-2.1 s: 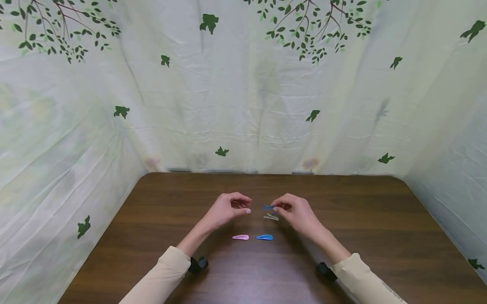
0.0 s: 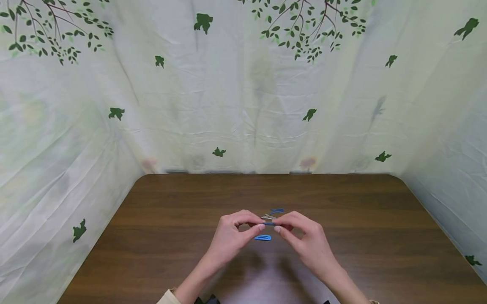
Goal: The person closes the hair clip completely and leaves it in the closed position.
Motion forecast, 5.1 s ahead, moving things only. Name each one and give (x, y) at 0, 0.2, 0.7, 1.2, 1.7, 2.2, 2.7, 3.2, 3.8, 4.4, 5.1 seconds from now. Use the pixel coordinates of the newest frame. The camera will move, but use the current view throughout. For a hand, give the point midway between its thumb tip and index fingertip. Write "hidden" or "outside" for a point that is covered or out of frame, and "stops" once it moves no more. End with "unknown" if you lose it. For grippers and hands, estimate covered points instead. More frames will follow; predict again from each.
blue snap hair clip: (269, 224) (269, 225) (270, 234) (271, 229) (273, 229) (276, 229) (280, 228) (285, 228) (286, 232) (286, 235) (286, 238)
left hand: (259, 225) (258, 225) (259, 233) (260, 231) (260, 231) (263, 232) (266, 230) (271, 231) (272, 235) (273, 237) (273, 239)
right hand: (267, 227) (268, 227) (268, 232) (268, 227) (269, 230) (271, 232) (276, 231) (281, 231) (282, 235) stops

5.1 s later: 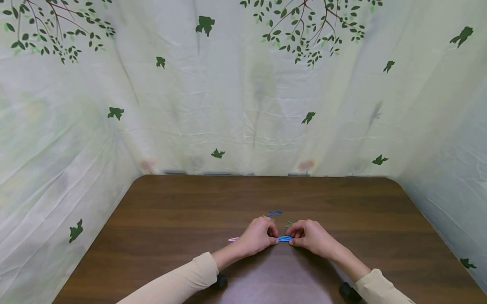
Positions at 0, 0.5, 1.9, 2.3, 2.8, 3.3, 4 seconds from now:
left hand: (271, 240) (270, 236) (256, 207) (256, 210) (256, 210) (255, 212) (250, 211)
right hand: (281, 239) (281, 237) (272, 209) stops

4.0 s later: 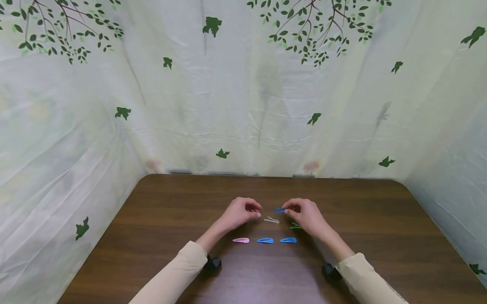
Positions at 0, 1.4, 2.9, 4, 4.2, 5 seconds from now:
blue snap hair clip: (280, 210) (275, 225) (269, 242) (270, 247) (270, 252) (264, 245)
left hand: (254, 212) (252, 230) (259, 246) (259, 247) (259, 251) (255, 246)
right hand: (276, 211) (271, 228) (266, 246) (266, 246) (267, 250) (261, 243)

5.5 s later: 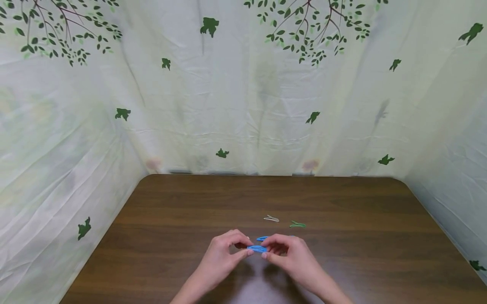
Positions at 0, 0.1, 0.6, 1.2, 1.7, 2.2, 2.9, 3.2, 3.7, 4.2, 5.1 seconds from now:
blue snap hair clip: (258, 249) (257, 251) (249, 256) (243, 256) stops
left hand: (247, 250) (246, 251) (237, 259) (231, 257) (227, 256) (227, 256) (226, 254) (226, 246) (234, 230) (240, 220) (249, 212)
right hand: (254, 251) (253, 253) (246, 261) (241, 260) (238, 258) (238, 258) (241, 257) (247, 252) (258, 240) (271, 225) (272, 217)

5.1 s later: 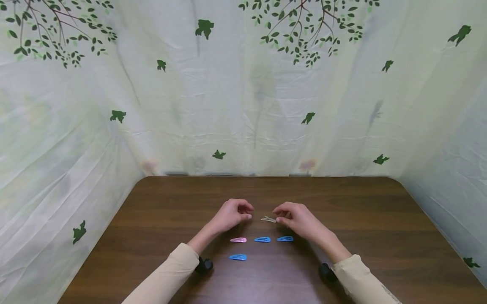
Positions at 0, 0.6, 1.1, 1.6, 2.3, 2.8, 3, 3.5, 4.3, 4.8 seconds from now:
white snap hair clip: (269, 220) (269, 220) (268, 220) (268, 221) (270, 217) (271, 215) (270, 215) (268, 222) (267, 230) (264, 238)
left hand: (245, 213) (248, 216) (248, 217) (248, 218) (246, 218) (246, 216) (245, 215) (244, 218) (243, 230) (248, 241)
right hand: (269, 217) (265, 219) (264, 221) (264, 222) (265, 217) (266, 215) (266, 215) (265, 222) (265, 230) (262, 240)

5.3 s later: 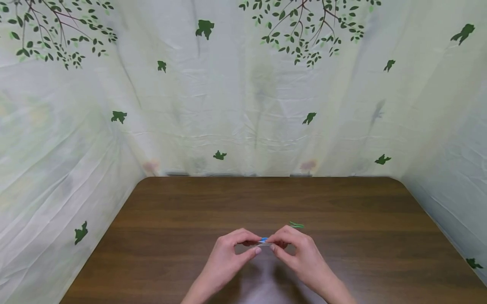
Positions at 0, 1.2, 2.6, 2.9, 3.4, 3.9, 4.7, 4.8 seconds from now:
white snap hair clip: (265, 245) (264, 243) (265, 248) (265, 251) (263, 253) stops
left hand: (255, 246) (254, 245) (252, 250) (252, 251) (250, 255) stops
right hand: (261, 247) (263, 241) (262, 251) (261, 254) stops

